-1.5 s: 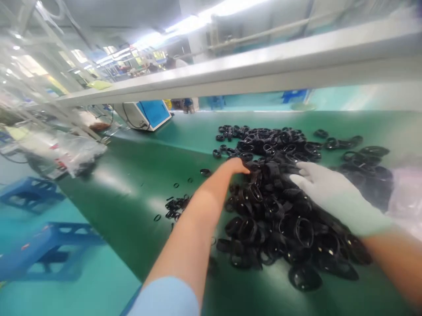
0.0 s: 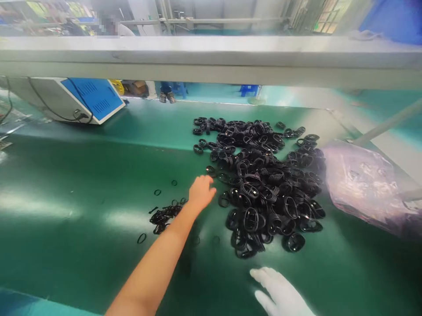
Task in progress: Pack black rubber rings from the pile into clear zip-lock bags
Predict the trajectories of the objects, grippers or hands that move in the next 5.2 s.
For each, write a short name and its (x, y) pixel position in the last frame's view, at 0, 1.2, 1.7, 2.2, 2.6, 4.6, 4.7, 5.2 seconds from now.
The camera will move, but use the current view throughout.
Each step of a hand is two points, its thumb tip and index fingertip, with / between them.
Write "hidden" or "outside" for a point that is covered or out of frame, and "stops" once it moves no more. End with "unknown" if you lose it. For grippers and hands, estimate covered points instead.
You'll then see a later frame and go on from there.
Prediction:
clear zip-lock bag: hidden hidden (414, 194) outside outside (349, 242) (349, 242) (356, 241)
left hand: (215, 194)/(214, 186) (363, 207)/(362, 205) (392, 194)/(382, 189) outside/(417, 206) outside outside outside outside
right hand: (258, 295)/(251, 275) (412, 246)/(394, 241) (359, 214)/(348, 198) (356, 189)/(346, 183) outside outside outside outside

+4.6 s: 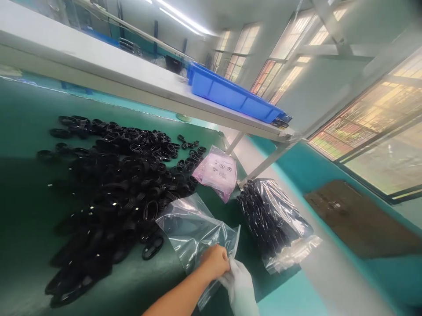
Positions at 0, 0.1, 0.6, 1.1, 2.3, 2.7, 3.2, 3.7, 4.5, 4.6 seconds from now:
clear zip-lock bag: (196, 239) (196, 239) (198, 236) (199, 235) (218, 258) (223, 255) (223, 247) (240, 252) outside outside
left hand: (225, 268)/(226, 268) (227, 267)/(227, 266) (234, 260)/(228, 262) (234, 253)/(231, 263) (208, 236)/(208, 220) (207, 235)/(206, 218) (208, 228)/(204, 212) (224, 226)/(233, 215) (337, 256)/(322, 268) (339, 252)/(323, 268)
right hand: (231, 256)/(227, 260) (230, 253)/(229, 260) (232, 251)/(228, 257) (238, 255)/(237, 261) unknown

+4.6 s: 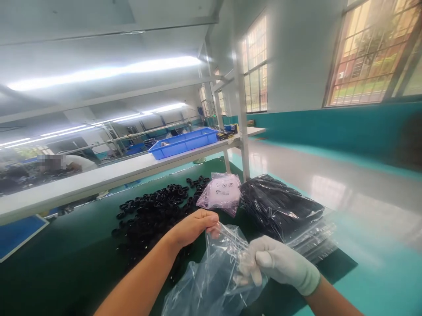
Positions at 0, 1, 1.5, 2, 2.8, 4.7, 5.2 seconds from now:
clear zip-lock bag: (214, 276) (219, 292) (224, 259) (241, 253) (304, 313) (236, 263) (226, 269)
left hand: (220, 219)/(210, 233) (205, 259)/(212, 250) (216, 225)/(225, 222) (216, 227)/(217, 226) (285, 308)/(296, 308) (212, 224)/(216, 223) (239, 244)/(243, 240)
right hand: (257, 251)/(248, 269) outside (260, 252)/(248, 258) (315, 276)/(306, 271) (348, 268)/(353, 289) (287, 312)/(285, 305) unknown

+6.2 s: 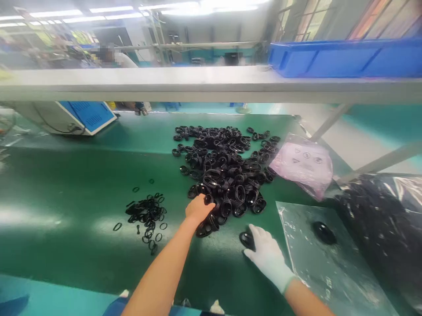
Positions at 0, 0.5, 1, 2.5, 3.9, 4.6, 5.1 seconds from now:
stack of black rubber rings: (247, 240) (251, 246) (252, 260) (243, 253) (239, 252) (242, 254) (237, 252)
left hand: (211, 204)/(204, 199) (233, 248)/(238, 233) (240, 247)/(252, 243) (238, 261)/(238, 234) (236, 271)/(235, 239) (226, 253)/(225, 234) (227, 266)/(223, 267)
right hand: (253, 248)/(251, 227) (251, 251)/(246, 234) (252, 252)/(244, 250) (244, 252)/(243, 245) (245, 252)/(244, 243) (240, 256)/(243, 245) (240, 256)/(244, 246)

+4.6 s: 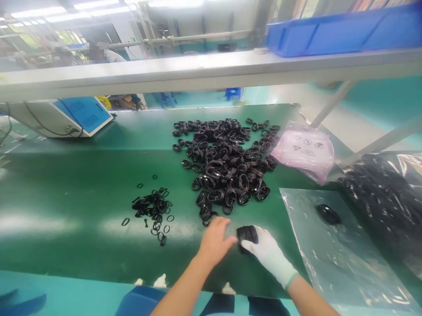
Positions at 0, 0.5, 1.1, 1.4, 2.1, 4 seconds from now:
small bundle of black rubber rings: (209, 219) (209, 219) (212, 216) (219, 233) (209, 234) hidden
left hand: (231, 236)/(229, 220) (234, 248)/(230, 249) (216, 225)/(211, 214) (217, 241)/(226, 222) (204, 235)/(210, 228) (232, 258)/(230, 227)
right hand: (245, 238)/(248, 228) (245, 239)/(249, 230) (240, 242)/(252, 228) (240, 241)/(252, 227) (240, 241)/(250, 230) (249, 226)/(251, 224)

